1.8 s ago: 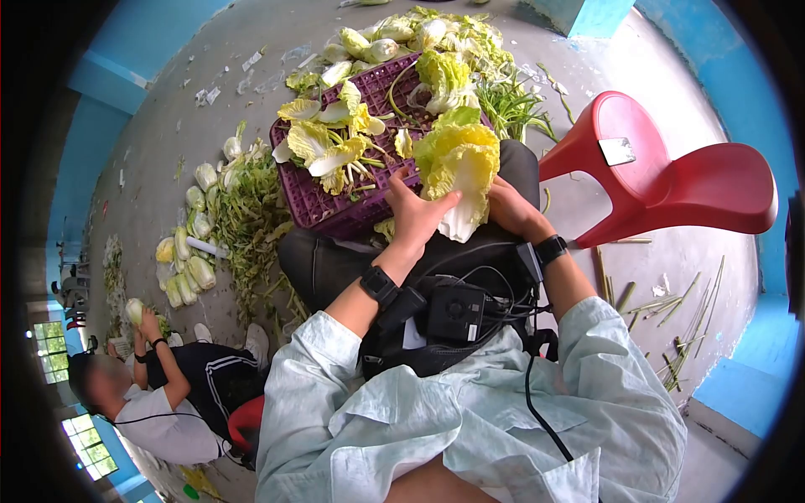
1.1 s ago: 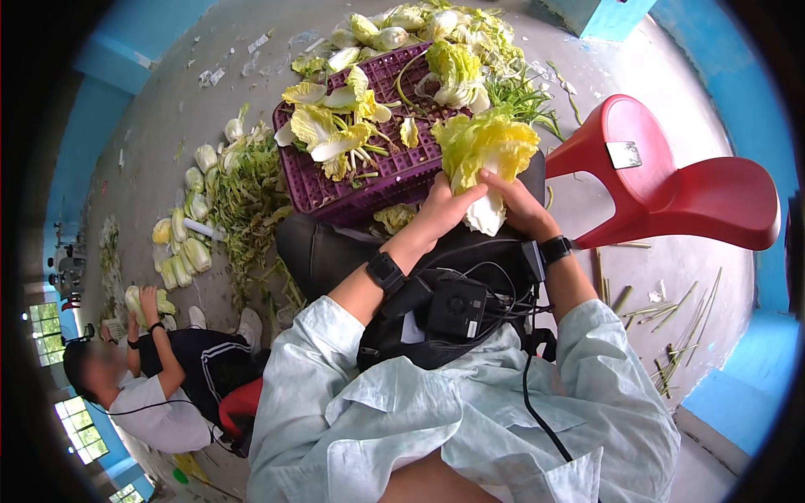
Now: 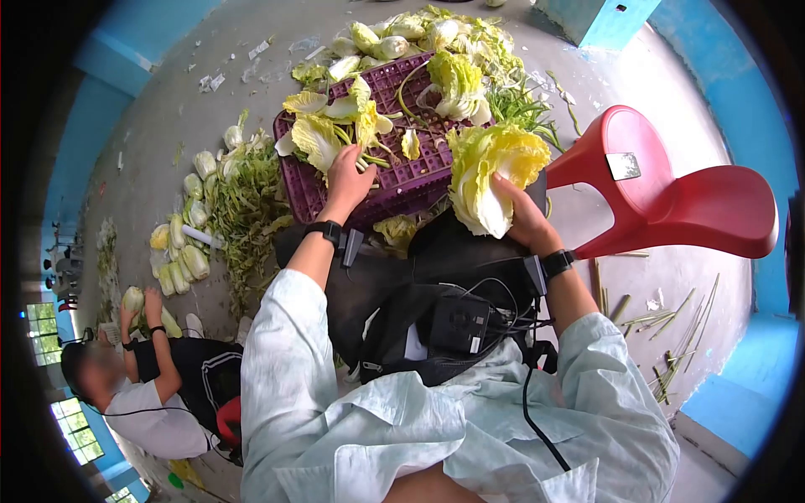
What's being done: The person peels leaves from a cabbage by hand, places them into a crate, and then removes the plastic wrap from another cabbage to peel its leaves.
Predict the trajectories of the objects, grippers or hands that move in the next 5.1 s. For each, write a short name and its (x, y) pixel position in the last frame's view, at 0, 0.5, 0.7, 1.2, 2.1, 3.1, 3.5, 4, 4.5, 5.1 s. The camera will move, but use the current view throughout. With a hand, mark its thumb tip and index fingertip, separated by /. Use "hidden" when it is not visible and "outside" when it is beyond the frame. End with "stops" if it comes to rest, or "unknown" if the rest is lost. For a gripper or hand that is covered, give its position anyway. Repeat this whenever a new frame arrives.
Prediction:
bunch of yellow-green cabbage leaves: (496, 174) (496, 174) (501, 170) (491, 167) (491, 165) (482, 172) (477, 175) (478, 176) (484, 179) (485, 179)
narrow white-ribbed cabbage leaf: (365, 127) (431, 155) (479, 201) (499, 208) (495, 197) (495, 199) (488, 204) (486, 205) hidden hidden
left hand: (374, 164)/(358, 147) (405, 158)/(401, 149) (450, 176)/(449, 164) (495, 215)/(491, 178) (477, 204)/(472, 175) (485, 216)/(476, 163) (481, 218)/(470, 162) (470, 215)/(470, 163) (381, 174)/(372, 165) (335, 167)/(327, 163)
right hand: (497, 176)/(478, 175) (494, 176)/(473, 178) (494, 177)/(472, 180) (489, 186)/(470, 189) (497, 177)/(473, 178) (507, 172)/(474, 170) (490, 186)/(467, 182) (482, 198)/(468, 186) (491, 193)/(477, 188) (487, 194)/(474, 189)

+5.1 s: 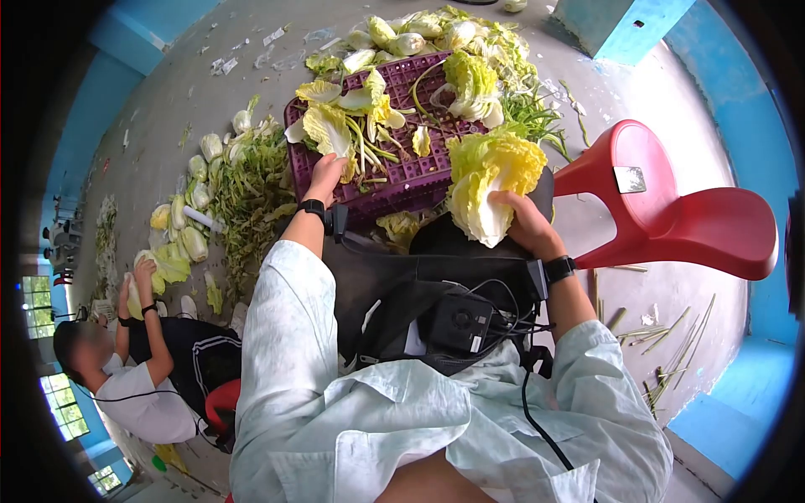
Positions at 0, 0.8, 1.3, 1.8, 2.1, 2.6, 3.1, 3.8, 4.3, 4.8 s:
bunch of yellow-green cabbage leaves: (494, 181) (492, 181) (491, 181) (491, 182) (490, 182) (491, 181) (510, 171) (488, 172) (483, 180) (476, 176)
broad pale yellow cabbage leaf: (327, 130) (333, 147) (334, 154) (335, 153) (335, 153) (350, 146) (482, 183) (504, 194) (492, 196) (474, 193)
left hand: (344, 158)/(336, 154) (326, 166)/(332, 173) (341, 181)/(332, 176) (341, 175)/(335, 173) (341, 172)/(332, 173) (358, 160)/(356, 165) (467, 198)/(473, 197) (482, 208)/(464, 199) (481, 204)/(445, 158) (470, 192)/(467, 176)

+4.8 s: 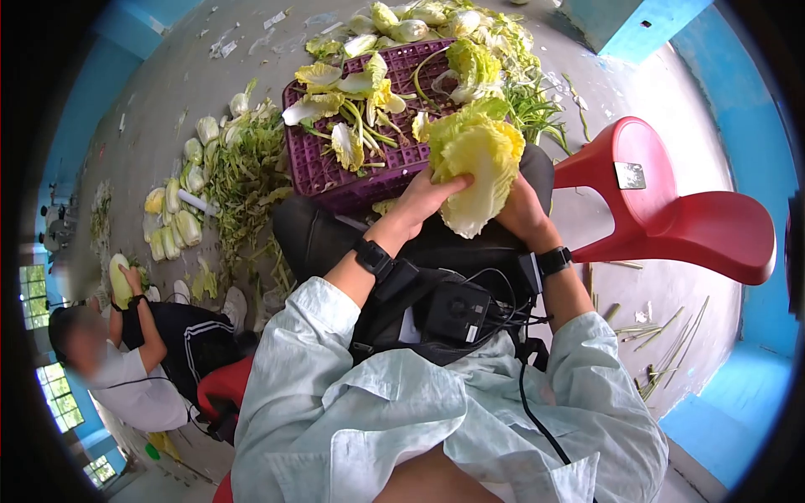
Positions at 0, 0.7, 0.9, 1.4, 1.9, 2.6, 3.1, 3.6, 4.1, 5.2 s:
small yellow-edged cabbage leaf: (347, 145) (347, 145) (347, 145) (347, 145) (345, 145) (332, 153) (343, 159) (361, 150) (465, 182) (472, 189)
left hand: (470, 178)/(468, 163) (465, 185)/(463, 173) (450, 165)/(461, 161) (352, 166)/(341, 164) (374, 181)/(356, 163) (319, 162)/(318, 163) (347, 176)/(334, 171) (340, 152)/(348, 152) (468, 190)/(483, 160) (477, 183)/(450, 147)
right hand: (505, 165)/(473, 158) (471, 192)/(461, 178) (483, 184)/(469, 178) (485, 180)/(470, 172) (485, 180)/(469, 172) (486, 181)/(469, 172) (485, 180)/(469, 173) (485, 180)/(467, 173) (482, 184)/(466, 172) (476, 189)/(463, 170)

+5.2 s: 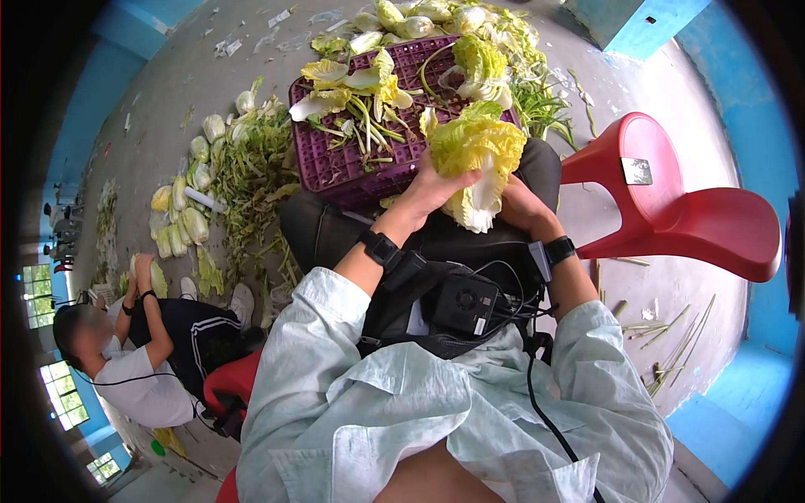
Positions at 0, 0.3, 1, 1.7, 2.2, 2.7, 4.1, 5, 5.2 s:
left hand: (484, 176)/(457, 141) (474, 177)/(445, 152) (474, 184)/(468, 162) (477, 189)/(470, 156) (483, 196)/(471, 152) (478, 190)/(468, 159) (476, 183)/(470, 160) (387, 102)/(385, 84) (388, 83)/(385, 69)

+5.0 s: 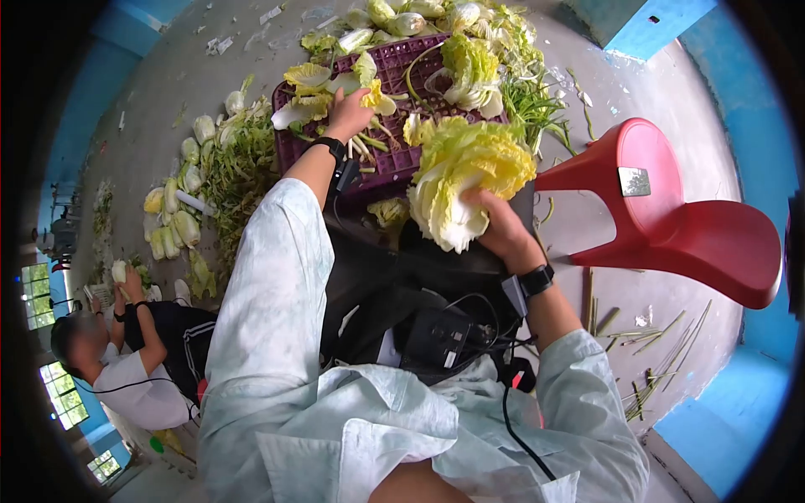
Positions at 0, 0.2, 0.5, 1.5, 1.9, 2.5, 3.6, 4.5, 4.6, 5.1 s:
bunch of yellow-green cabbage leaves: (468, 179) (471, 176) (474, 174) (472, 171) (447, 171) (448, 171) (429, 186) (448, 188) (451, 187) (490, 178)
large pale green cabbage leaf: (355, 75) (354, 68) (318, 81) (443, 195) (414, 212) (387, 208) (432, 234) (448, 238) (452, 235) (499, 195)
small crinkled yellow cabbage piece: (379, 101) (380, 99) (379, 111) (383, 149) stops
left hand: (368, 110)/(367, 90) (369, 90)/(367, 74) (306, 105)/(305, 90) (441, 228)/(425, 157) (428, 205)/(421, 183) (387, 195)/(382, 180) (428, 202)/(392, 169) (439, 209)/(429, 172) (442, 206)/(429, 167) (363, 141)/(363, 139)
right hand: (469, 197)/(454, 185) (471, 196)/(457, 183) (476, 193)/(460, 183) (449, 190)/(437, 174) (441, 208)/(428, 185) (440, 209)/(428, 188) (467, 212)/(432, 189) (440, 217)/(433, 187) (445, 211)/(437, 182) (499, 178)/(479, 173)

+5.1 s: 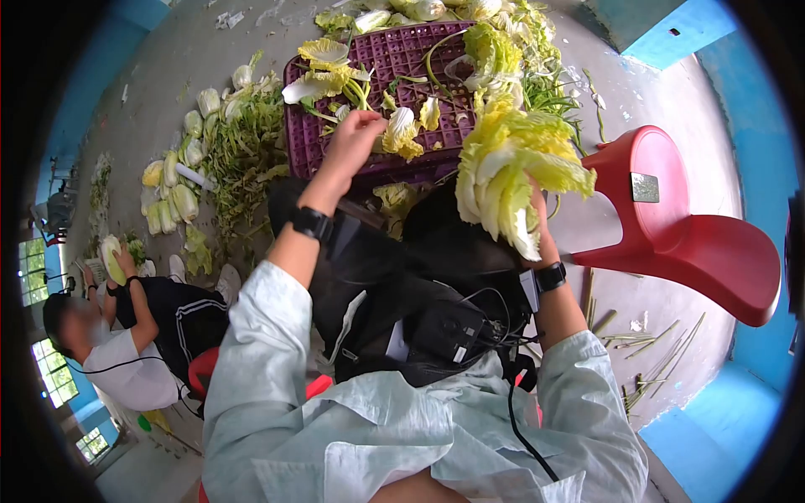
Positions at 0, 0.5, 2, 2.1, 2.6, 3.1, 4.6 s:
bunch of yellow-green cabbage leaves: (513, 170) (501, 165) (442, 102) (428, 88) (413, 115) (385, 105) (269, 96)
large pale green cabbage leaf: (528, 189) (523, 192) (435, 141) hidden hidden hidden hidden
long white-stemmed yellow cabbage leaf: (314, 86) (314, 82) (341, 176) (365, 199) (403, 178) (363, 155) hidden
left hand: (384, 120)/(382, 118) (328, 105)/(322, 94) (335, 132)/(329, 131) (347, 121)/(333, 123) (406, 159)/(377, 115) (361, 135)/(383, 126) (263, 102)/(280, 91)
right hand: (523, 172)/(501, 164) (509, 173)/(486, 170) (429, 111)/(422, 106) (412, 121)/(408, 105) (412, 153)/(400, 128) (398, 134)/(383, 120) (337, 49)/(339, 47)

